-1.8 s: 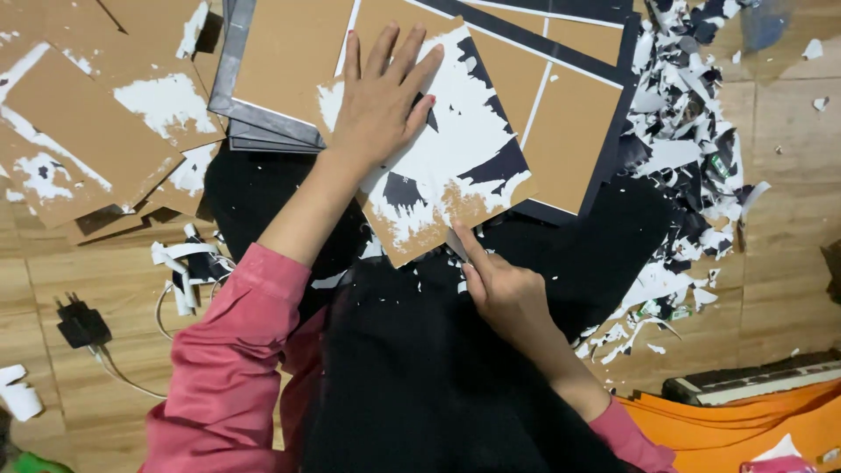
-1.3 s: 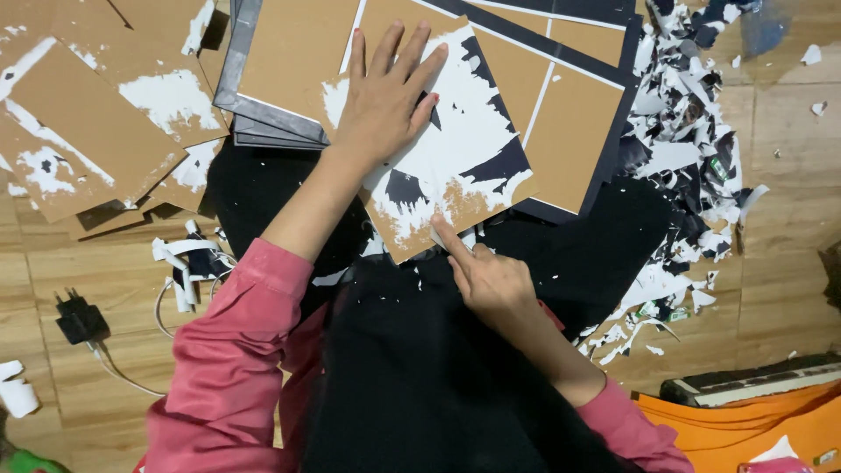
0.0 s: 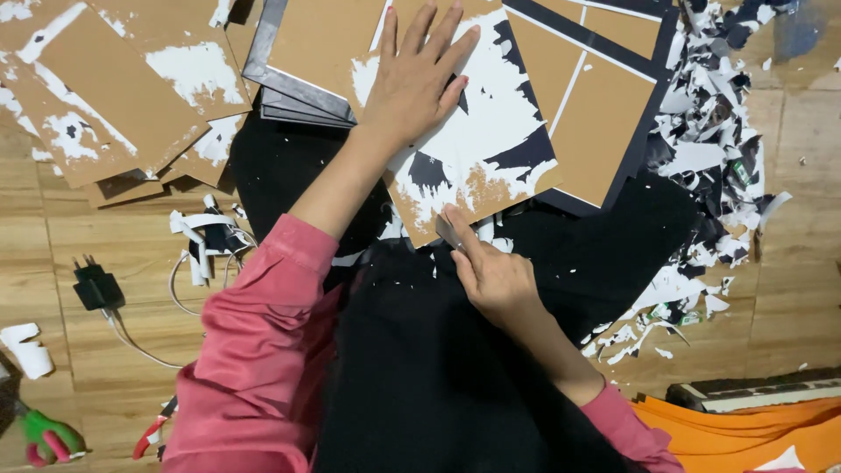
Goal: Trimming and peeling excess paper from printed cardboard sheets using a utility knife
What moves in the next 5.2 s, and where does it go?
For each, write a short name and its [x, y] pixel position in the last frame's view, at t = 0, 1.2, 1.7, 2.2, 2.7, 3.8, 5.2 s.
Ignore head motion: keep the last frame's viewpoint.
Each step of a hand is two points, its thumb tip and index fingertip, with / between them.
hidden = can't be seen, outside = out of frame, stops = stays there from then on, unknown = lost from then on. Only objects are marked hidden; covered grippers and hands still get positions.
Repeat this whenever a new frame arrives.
cardboard sheet with torn white and navy paper: [456, 126] [449, 127] [451, 129] [445, 124] [459, 123] [471, 95] [479, 96]
red utility knife: [491, 272] [509, 249] [512, 263] [508, 243] [504, 289] [557, 228] [564, 224]
left hand: [467, 77]/[477, 28] [411, 91]/[413, 42] [414, 89]/[415, 40] [412, 90]/[409, 40] [411, 98]/[398, 50] [422, 101]/[394, 47] [433, 102]/[401, 46]
right hand: [458, 253]/[452, 209] [454, 244]/[424, 211] [464, 241]/[449, 193] [483, 212]/[471, 173] [471, 269]/[467, 219] [535, 202]/[535, 152] [550, 197]/[555, 156]

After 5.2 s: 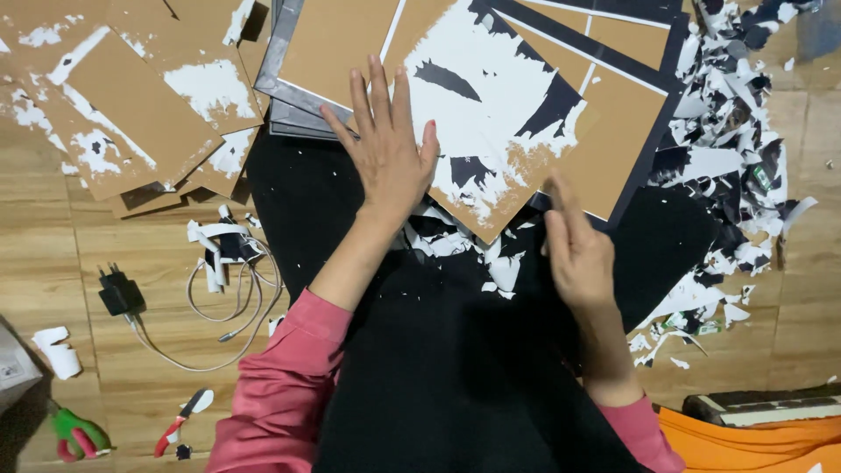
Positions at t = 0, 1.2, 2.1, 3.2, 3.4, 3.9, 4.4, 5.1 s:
red utility knife: [565, 243] [525, 288] [562, 271] [561, 259] [565, 252] [624, 220] [584, 262] [576, 263]
left hand: [434, 122]/[402, 69] [448, 105]/[448, 45] [473, 126]/[436, 60] [500, 117]/[483, 53] [500, 117]/[483, 53] [499, 119]/[484, 55] [503, 133]/[496, 66] [503, 141]/[502, 73]
right hand: [550, 216]/[555, 175] [502, 272]/[499, 219] [543, 241]/[539, 201] [538, 238]/[537, 195] [540, 229]/[537, 185] [608, 190]/[620, 147] [536, 244]/[525, 195] [541, 237]/[538, 189]

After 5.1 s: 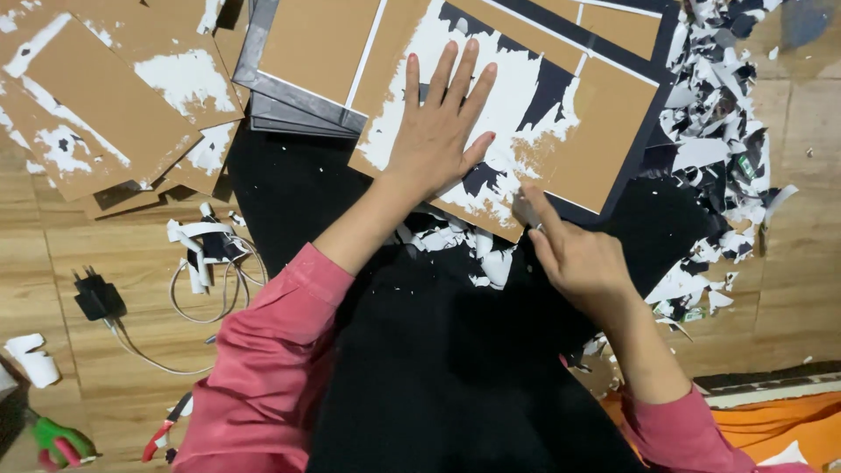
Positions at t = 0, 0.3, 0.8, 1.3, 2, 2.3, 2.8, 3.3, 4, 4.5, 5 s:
red utility knife: [572, 258] [575, 257] [559, 245] [561, 243] [614, 213] [533, 272] [555, 267] [543, 269] stops
left hand: [497, 134]/[494, 63] [496, 139]/[505, 69] [495, 140]/[519, 74] [498, 130]/[521, 72] [498, 132]/[522, 73] [503, 127]/[523, 68] [505, 127]/[519, 65] stops
right hand: [536, 232]/[532, 183] [518, 245]/[501, 201] [508, 235]/[482, 201] [526, 225]/[516, 172] [597, 194]/[600, 149] [500, 254]/[498, 204] [533, 242]/[531, 196] [516, 239]/[507, 203] [520, 238]/[509, 202] [516, 242]/[509, 204] [518, 242]/[514, 194]

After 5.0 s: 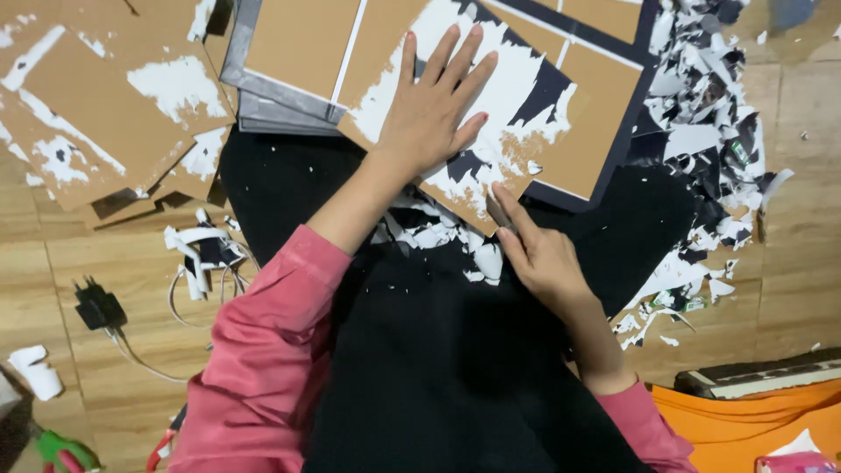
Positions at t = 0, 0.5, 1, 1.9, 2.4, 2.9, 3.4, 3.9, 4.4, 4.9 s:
cardboard sheet with torn white and navy paper: [465, 112] [466, 111] [461, 110] [461, 110] [461, 110] [459, 112] [465, 123] [449, 124] [444, 122] [440, 123]
red utility knife: [532, 258] [550, 254] [594, 244] [580, 244] [548, 266] [517, 293] [560, 259] [538, 248] [517, 230] [528, 212]
left hand: [489, 113]/[497, 51] [491, 117]/[498, 58] [509, 306]/[532, 259] [511, 309]/[525, 259] [481, 249]/[494, 244] [469, 208]/[472, 205] [443, 213]/[442, 214] [415, 207]/[412, 210] [433, 207]/[429, 221] [439, 214]/[434, 227]
right hand: [504, 231]/[498, 184] [528, 220]/[515, 181] [597, 206]/[610, 163] [566, 215]/[592, 172] [525, 264]/[542, 217] [498, 286]/[504, 251] [556, 241]/[552, 200] [511, 235]/[511, 187] [486, 214]/[478, 171] [512, 191]/[501, 150]

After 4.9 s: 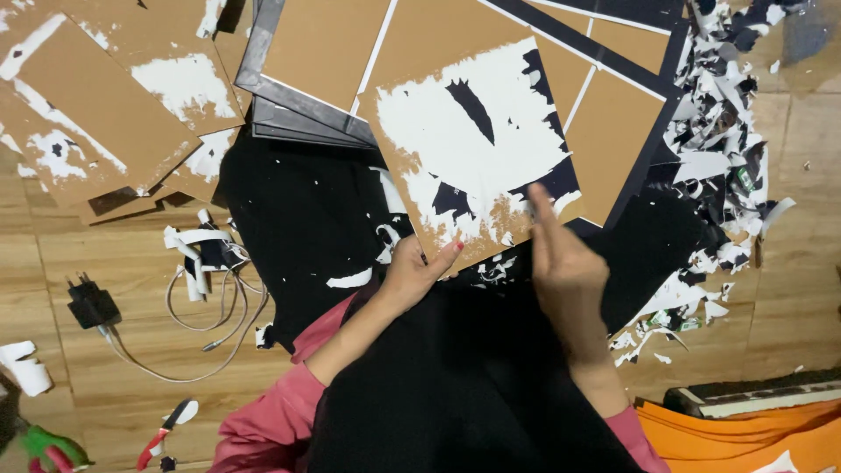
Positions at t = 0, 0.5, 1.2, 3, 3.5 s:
cardboard sheet with torn white and navy paper: [470, 152] [493, 137] [489, 130] [497, 133] [499, 137]
red utility knife: [557, 252] [589, 240] [574, 222] outside [539, 266]
left hand: [459, 241]/[453, 253] [447, 207]/[439, 213] [443, 199]/[435, 205] [431, 199]/[434, 203] [393, 174]/[435, 192]
right hand: [541, 228]/[533, 187] [522, 231]/[498, 189] [513, 218]/[480, 183] outside [515, 215]/[492, 198]

